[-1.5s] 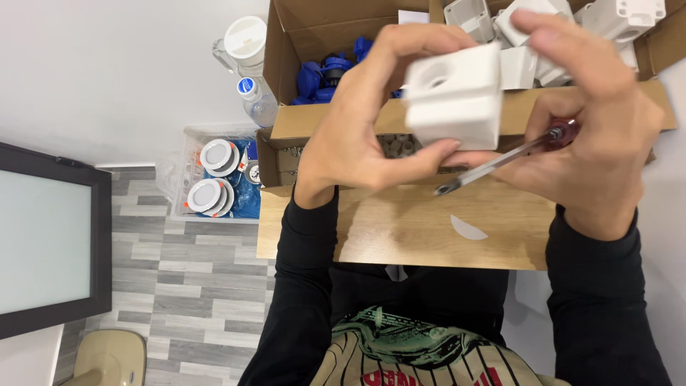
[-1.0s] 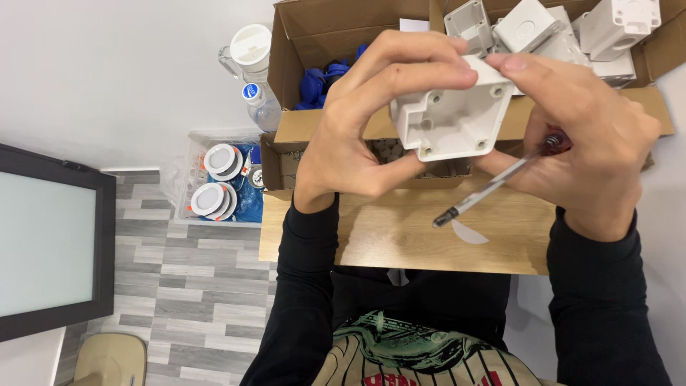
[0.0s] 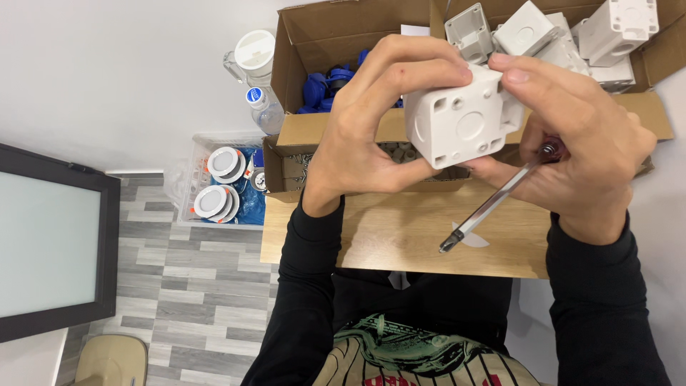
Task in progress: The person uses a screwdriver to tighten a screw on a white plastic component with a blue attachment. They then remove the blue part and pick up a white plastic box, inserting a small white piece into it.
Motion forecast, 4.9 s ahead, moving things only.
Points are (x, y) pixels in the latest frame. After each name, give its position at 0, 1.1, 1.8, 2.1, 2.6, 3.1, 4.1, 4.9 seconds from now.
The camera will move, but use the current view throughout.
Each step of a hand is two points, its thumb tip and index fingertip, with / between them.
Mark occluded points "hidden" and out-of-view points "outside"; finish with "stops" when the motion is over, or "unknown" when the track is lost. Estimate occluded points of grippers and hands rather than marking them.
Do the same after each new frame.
white plastic junction box: (463, 116) (382, 248) (405, 258) (407, 256) (412, 257) (417, 255) (417, 249) (418, 249)
orange-handled screwdriver: (538, 161) (534, 237) (528, 223) (528, 223) (528, 223) (528, 223) hidden hidden
thin white semicircular plastic piece: (472, 238) (472, 238) (456, 233) (457, 260) (476, 268) (420, 245) hidden hidden
left hand: (461, 136)/(464, 79) (383, 276)/(379, 226) (416, 273)/(394, 241) (417, 273)/(394, 237) (422, 272)/(398, 244) (424, 275)/(415, 230) (424, 268)/(418, 227) (424, 267)/(418, 230)
right hand: (468, 146)/(512, 84) (508, 228)/(496, 233) (453, 285)/(472, 242) (468, 280)/(469, 269) (511, 297)/(508, 279) (453, 243)/(442, 246) (437, 250)/(434, 251) (446, 247)/(433, 249)

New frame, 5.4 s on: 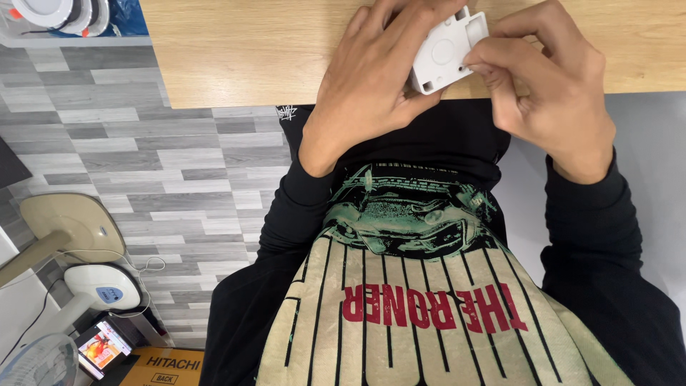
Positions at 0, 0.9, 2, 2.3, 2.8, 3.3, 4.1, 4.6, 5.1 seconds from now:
white plastic junction box: (446, 51) (446, 51) (447, 51) (448, 53) (451, 50) (460, 62) (466, 75) stops
thin white semicircular plastic piece: hidden hidden hidden hidden (490, 53) (520, 51) (527, 56) (525, 58) (524, 62)
left hand: (454, 81)/(457, 8) (460, 84)/(456, 9) (452, 83)/(452, 14) (457, 83)/(451, 14) (466, 91)/outside (476, 104)/outside (483, 126)/(473, 24) (487, 124)/(472, 24) (485, 127)/(472, 30)
right hand: (496, 45)/(471, 54) (501, 48)/(476, 57) (490, 56)/(478, 60) (491, 50)/(476, 57) (508, 44)/(492, 42) (513, 48)/(518, 38) (502, 29)/(508, 34) (495, 30)/(494, 37) (494, 34)/(490, 45)

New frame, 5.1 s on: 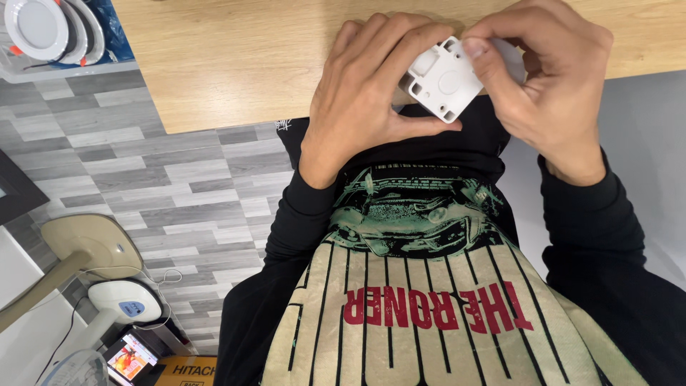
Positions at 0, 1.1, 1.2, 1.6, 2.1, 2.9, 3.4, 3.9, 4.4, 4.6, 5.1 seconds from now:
white plastic junction box: (445, 80) (445, 79) (445, 80) (445, 79) (445, 79) (445, 80) (446, 78) (448, 79) (436, 67) stops
thin white semicircular plastic piece: (506, 58) (507, 57) (508, 56) (509, 56) (508, 53) (509, 53) (510, 54) (513, 46) (493, 37) (506, 36) (507, 39)
left hand: (472, 127)/(447, 32) (471, 127)/(447, 34) (472, 128)/(447, 33) (471, 130)/(448, 32) (470, 128)/(448, 33) (470, 128)/(447, 32) (472, 126)/(449, 32) (469, 126)/(447, 34) (422, 113)/(435, 23) (471, 121)/(445, 6) (467, 105)/(447, 13)
right hand: (472, 32)/(469, 43) (467, 32)/(469, 42) (468, 32)/(469, 39) (468, 35)/(469, 41) (469, 31)/(469, 40) (468, 31)/(469, 36) (469, 34)/(470, 38) (482, 25)/(483, 33) (484, 18)/(481, 30) (473, 33)/(470, 39) (472, 31)/(468, 39)

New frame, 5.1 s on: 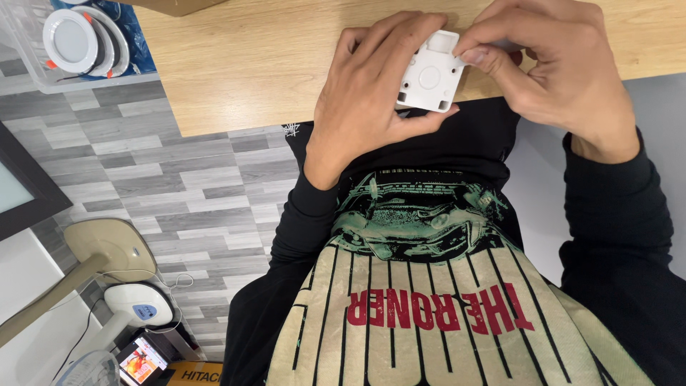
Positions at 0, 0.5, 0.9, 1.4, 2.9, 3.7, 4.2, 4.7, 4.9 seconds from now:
white plastic junction box: (430, 73) (429, 72) (429, 70) (429, 69) (428, 68) (427, 69) (421, 70) (414, 73) (414, 74)
thin white semicircular plastic piece: (497, 47) (496, 49) (497, 53) (498, 45) (499, 45) (500, 43) (453, 66) (445, 71) (444, 68)
right hand: (465, 40)/(461, 48) (461, 46)/(458, 50) (467, 52)/(456, 57) (460, 42)/(457, 44) (466, 41)/(458, 44) (467, 42)/(462, 43) (410, 67)/(414, 71) (407, 67)/(410, 73) (411, 63)/(411, 66)

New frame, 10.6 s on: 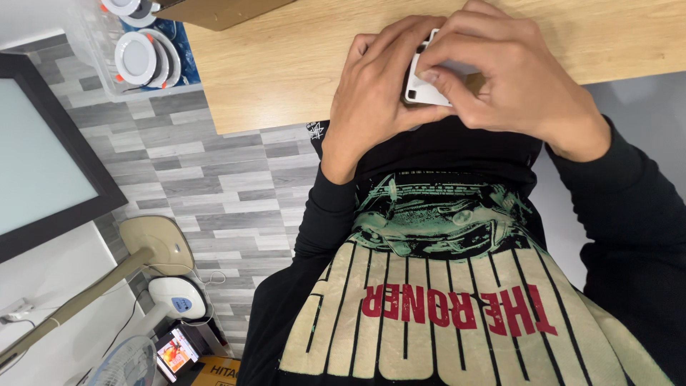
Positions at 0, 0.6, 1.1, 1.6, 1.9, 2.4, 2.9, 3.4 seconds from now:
white plastic junction box: (431, 71) (431, 72) (426, 70) (431, 78) (427, 81) (423, 86) (424, 93) (422, 106)
thin white semicircular plastic piece: (458, 68) (456, 67) (459, 67) (520, 32) (482, 68) (527, 27) (492, 111) (557, 9)
left hand: (464, 109)/(439, 26) (461, 108)/(435, 29) (463, 112)/(435, 28) (462, 119)/(432, 34) (460, 117)/(431, 36) (457, 115)/(425, 43) (456, 119)/(426, 46) (454, 144)/(425, 50)
right hand: (424, 69)/(423, 70) (421, 65)/(420, 66) (421, 76)/(421, 75) (507, 20)/(515, 20) (449, 64)/(450, 58) (523, 17)/(526, 13) (479, 93)/(475, 107) (528, 2)/outside

